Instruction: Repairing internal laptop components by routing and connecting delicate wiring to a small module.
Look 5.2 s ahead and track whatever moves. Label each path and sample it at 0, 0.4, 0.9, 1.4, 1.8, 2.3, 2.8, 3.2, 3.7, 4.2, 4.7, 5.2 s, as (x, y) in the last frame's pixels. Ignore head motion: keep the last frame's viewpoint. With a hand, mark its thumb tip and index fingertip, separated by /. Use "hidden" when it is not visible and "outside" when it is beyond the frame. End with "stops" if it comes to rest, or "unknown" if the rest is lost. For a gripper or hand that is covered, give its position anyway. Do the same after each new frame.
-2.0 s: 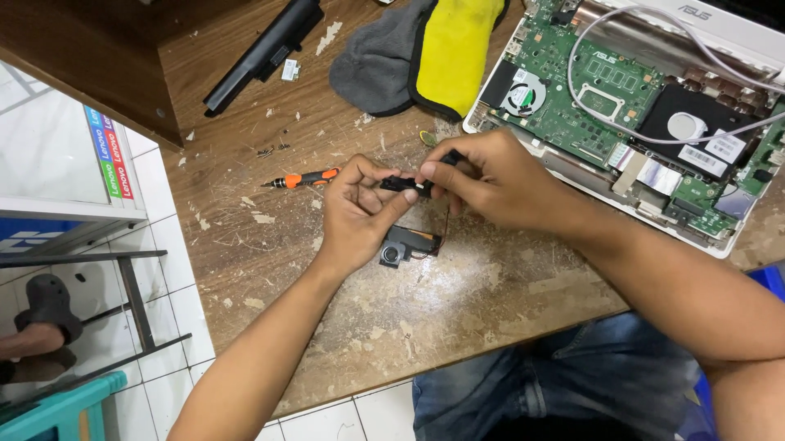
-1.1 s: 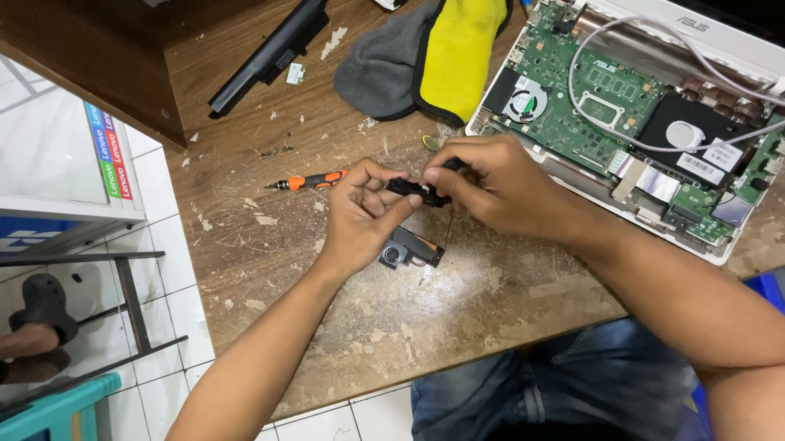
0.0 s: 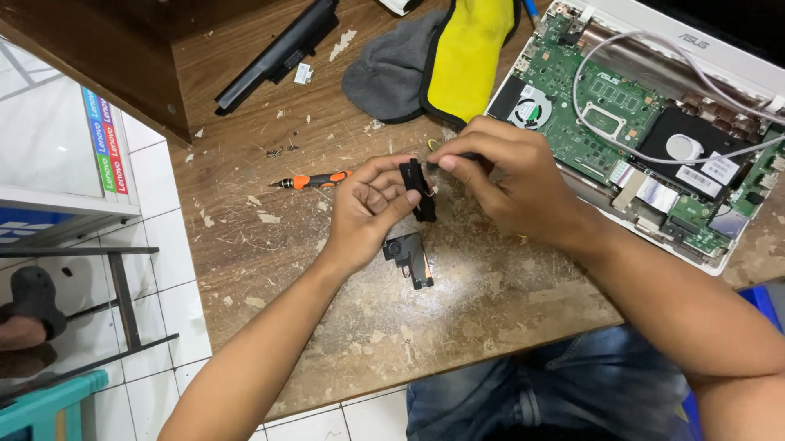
left hand: (419, 195)/(414, 154) (420, 195)/(421, 162) (423, 202)/(422, 172) (425, 201)/(425, 174) (423, 201)/(422, 172) (426, 201)/(423, 169) (421, 197)/(425, 160) (417, 188)/(422, 152) (420, 199)/(424, 164) (418, 194)/(420, 157) (412, 187)/(416, 150) (413, 188)/(416, 150)
right hand: (441, 157)/(431, 161) (440, 157)/(428, 157) (443, 164)/(439, 163) (445, 151)/(441, 148) (445, 163)/(446, 167) (437, 174)/(436, 173) (436, 177)/(432, 175) (433, 188)/(429, 187) (434, 180)/(430, 179) (429, 198)/(425, 195) (433, 190)/(429, 191) (435, 183)/(435, 183)

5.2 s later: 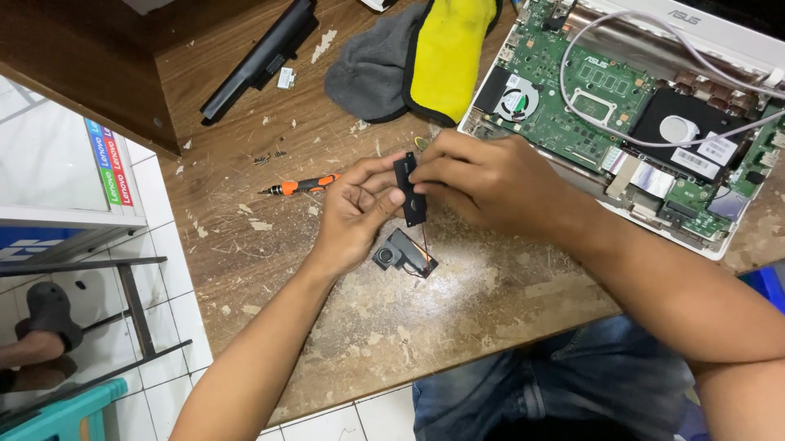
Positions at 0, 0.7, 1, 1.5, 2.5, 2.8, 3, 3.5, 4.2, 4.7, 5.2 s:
black rectangular speaker module: (410, 190) (399, 178) (396, 173) (393, 172) (392, 171) (392, 171) (394, 172) (392, 172) (389, 173) (390, 172) (396, 173)
small black hand tool: hidden hidden hidden hidden (433, 191) (433, 181) (440, 179) (431, 184) (431, 194) (431, 201) (453, 175)
left hand: (401, 188)/(402, 149) (393, 183)/(385, 137) (386, 177)/(380, 134) (385, 177)/(377, 135) (387, 175)/(368, 125) (386, 178)/(366, 126) (388, 179)/(370, 129) (391, 176)/(377, 126) stops
right hand: (420, 183)/(421, 183) (420, 194)/(423, 196) (419, 181)/(424, 182) (414, 191)/(412, 192) (416, 202)/(411, 204) (422, 190)/(420, 195) (423, 189)/(418, 194) (413, 189)/(409, 192) (406, 210)/(405, 208) (410, 209)/(407, 212) (423, 181)/(419, 183)

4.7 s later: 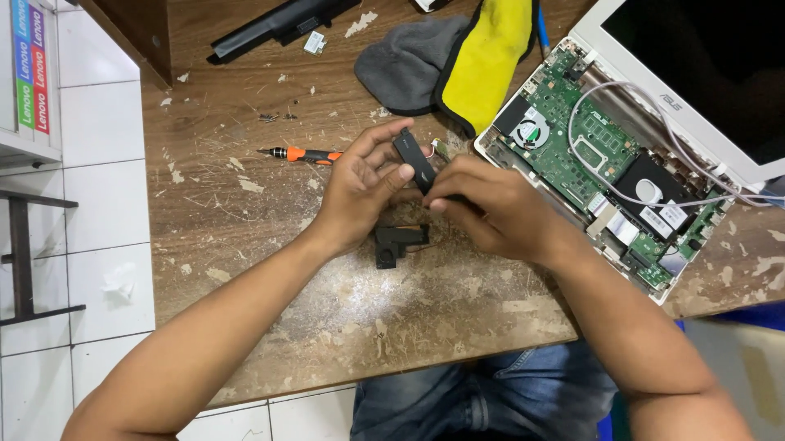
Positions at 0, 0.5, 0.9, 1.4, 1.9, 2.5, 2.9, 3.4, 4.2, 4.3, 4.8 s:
black rectangular speaker module: (416, 160) (416, 164) (422, 170) (418, 167) (422, 167) (423, 176) (425, 178) (431, 192) (428, 186) (427, 186) (421, 192)
small black hand tool: (454, 197) (481, 177) (478, 167) (479, 166) (468, 177) (471, 168) (468, 175) (487, 170) (474, 172) (474, 171) (487, 169)
left hand: (412, 166)/(409, 117) (413, 165)/(411, 119) (422, 176)/(423, 125) (415, 169)/(418, 120) (413, 169)/(418, 119) (433, 192)/(432, 135) (433, 191)/(435, 134) (429, 202)/(435, 148) (424, 189)/(426, 151) (422, 187)/(424, 155) (434, 195)/(440, 169)
right hand: (432, 200)/(425, 203) (451, 176)/(445, 177) (449, 163)/(439, 162) (449, 162)/(442, 161) (442, 171)/(429, 172) (448, 165)/(437, 158) (441, 176)/(429, 178) (454, 163)/(441, 155) (449, 173)/(437, 176) (451, 170)/(438, 173) (457, 160)/(443, 159)

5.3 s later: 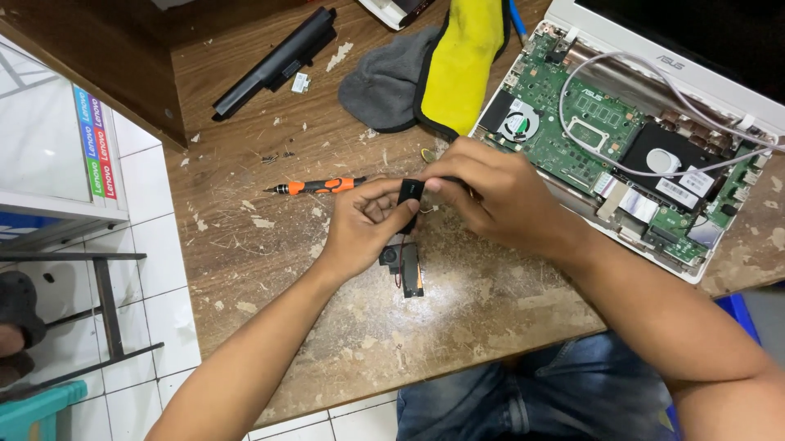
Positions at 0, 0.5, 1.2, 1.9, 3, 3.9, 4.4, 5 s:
left hand: (419, 206)/(423, 184) (416, 205)/(419, 185) (414, 199)/(417, 180) (415, 211)/(419, 189) (421, 204)/(411, 172) (417, 210)/(403, 166) stops
right hand: (427, 180)/(419, 180) (424, 180)/(418, 180) (427, 180)/(423, 177) (427, 185)/(421, 183) (429, 185)/(425, 186) (435, 178)/(437, 179) (433, 177)/(431, 178) (432, 180)/(426, 179)

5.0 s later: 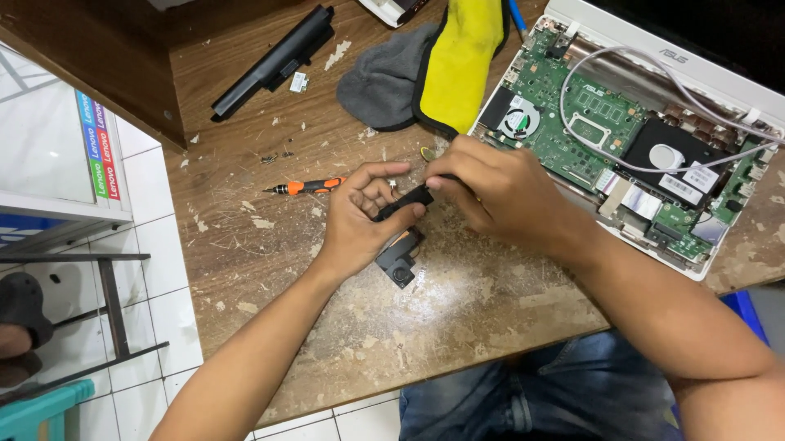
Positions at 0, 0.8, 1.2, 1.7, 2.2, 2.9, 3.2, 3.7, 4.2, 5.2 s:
left hand: (417, 209)/(399, 163) (425, 212)/(401, 158) (426, 212)/(400, 156) (421, 210)/(398, 151) (421, 212)/(402, 157) (418, 212)/(405, 163) (418, 215)/(404, 165) (419, 219)/(404, 165) (422, 225)/(408, 169) (421, 212)/(421, 176)
right hand: (431, 179)/(425, 178) (423, 189)/(419, 191) (426, 192)/(424, 197) (430, 197)/(429, 203) (420, 200)/(418, 202) (430, 194)/(434, 200) (427, 192)/(429, 195) (425, 199)/(420, 203) (423, 204)/(414, 205) (426, 194)/(426, 194)

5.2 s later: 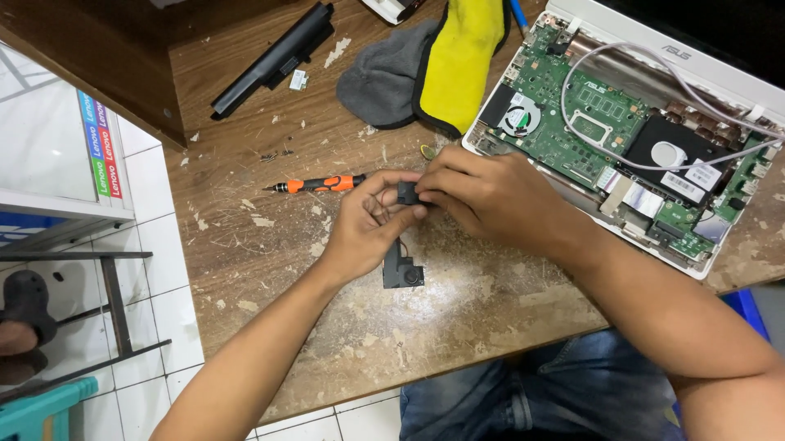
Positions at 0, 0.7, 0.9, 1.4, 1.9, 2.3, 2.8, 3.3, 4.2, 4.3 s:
left hand: (420, 210)/(420, 174) (425, 220)/(420, 184) (426, 219)/(421, 184) (426, 220)/(420, 189) (425, 217)/(414, 185) (424, 221)/(414, 188) (425, 219)/(413, 192) (427, 213)/(416, 180) (428, 218)/(419, 183) (428, 221)/(419, 186)
right hand: (425, 192)/(425, 192) (418, 207)/(416, 207) (423, 196)/(419, 197) (417, 202)/(415, 203) (419, 200)/(422, 201) (418, 211)/(416, 212) (425, 199)/(421, 201) (425, 198)/(425, 200) (419, 208)/(419, 209) (418, 211)/(416, 212)

